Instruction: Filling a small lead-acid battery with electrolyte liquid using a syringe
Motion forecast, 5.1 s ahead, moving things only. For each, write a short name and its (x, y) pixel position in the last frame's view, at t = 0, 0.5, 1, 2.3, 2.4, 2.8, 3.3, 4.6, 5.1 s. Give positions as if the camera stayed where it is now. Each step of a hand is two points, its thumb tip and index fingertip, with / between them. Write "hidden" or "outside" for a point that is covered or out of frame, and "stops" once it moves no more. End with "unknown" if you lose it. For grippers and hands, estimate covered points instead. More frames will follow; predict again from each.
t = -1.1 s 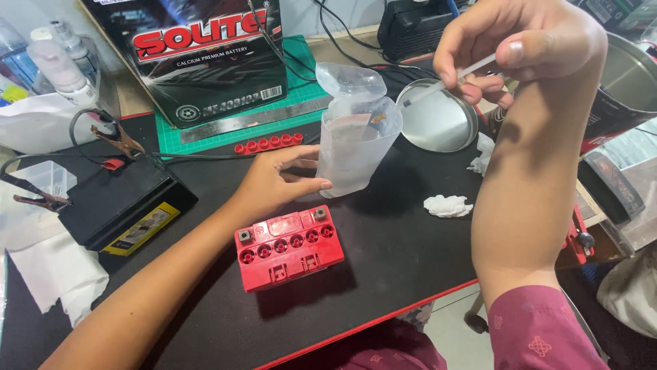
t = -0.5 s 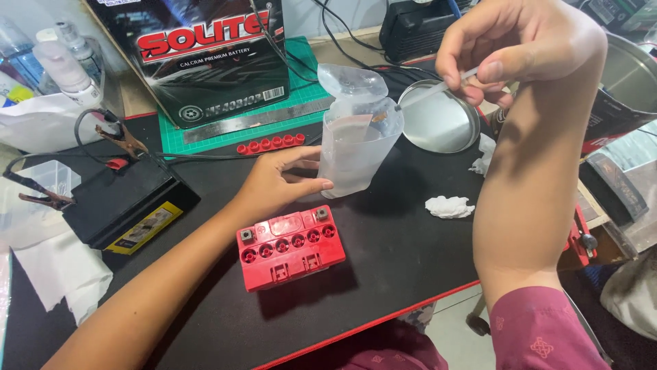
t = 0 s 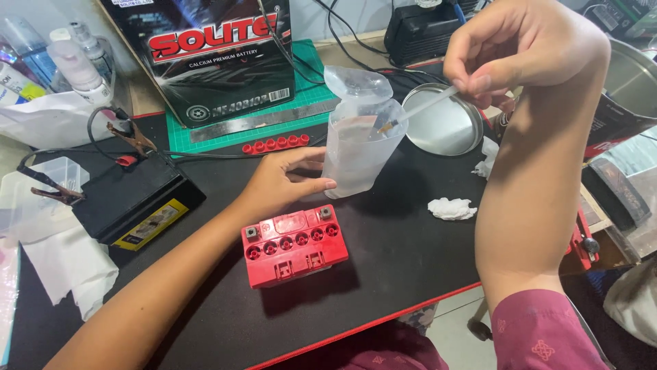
thin clear plastic syringe: (427, 104) (424, 100) (377, 194) (324, 229) (323, 229) (338, 219) (337, 218) (334, 190) (334, 188)
left hand: (332, 187)/(336, 152) (323, 184)/(326, 161) (264, 174)/(288, 197) (310, 234)/(317, 230) (316, 235)/(317, 230) (316, 231)/(313, 232) (316, 232)/(313, 230) (313, 231)/(313, 232) (310, 230)/(311, 229)
right hand: (470, 86)/(465, 90) (479, 84)/(470, 86) (407, 219)/(411, 213) (335, 242)/(339, 247) (335, 242)/(335, 246) (355, 226)/(353, 221) (351, 214)/(348, 222) unknown

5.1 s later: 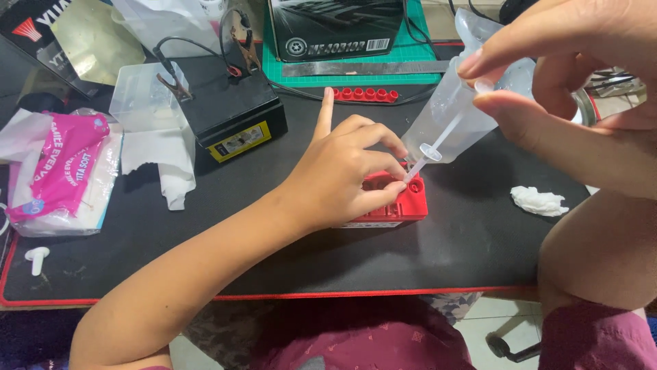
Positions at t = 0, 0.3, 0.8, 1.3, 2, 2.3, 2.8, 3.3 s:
thin clear plastic syringe: (437, 147) (435, 146) (435, 143) (431, 145) (427, 148) (424, 147) (429, 147) (432, 148)

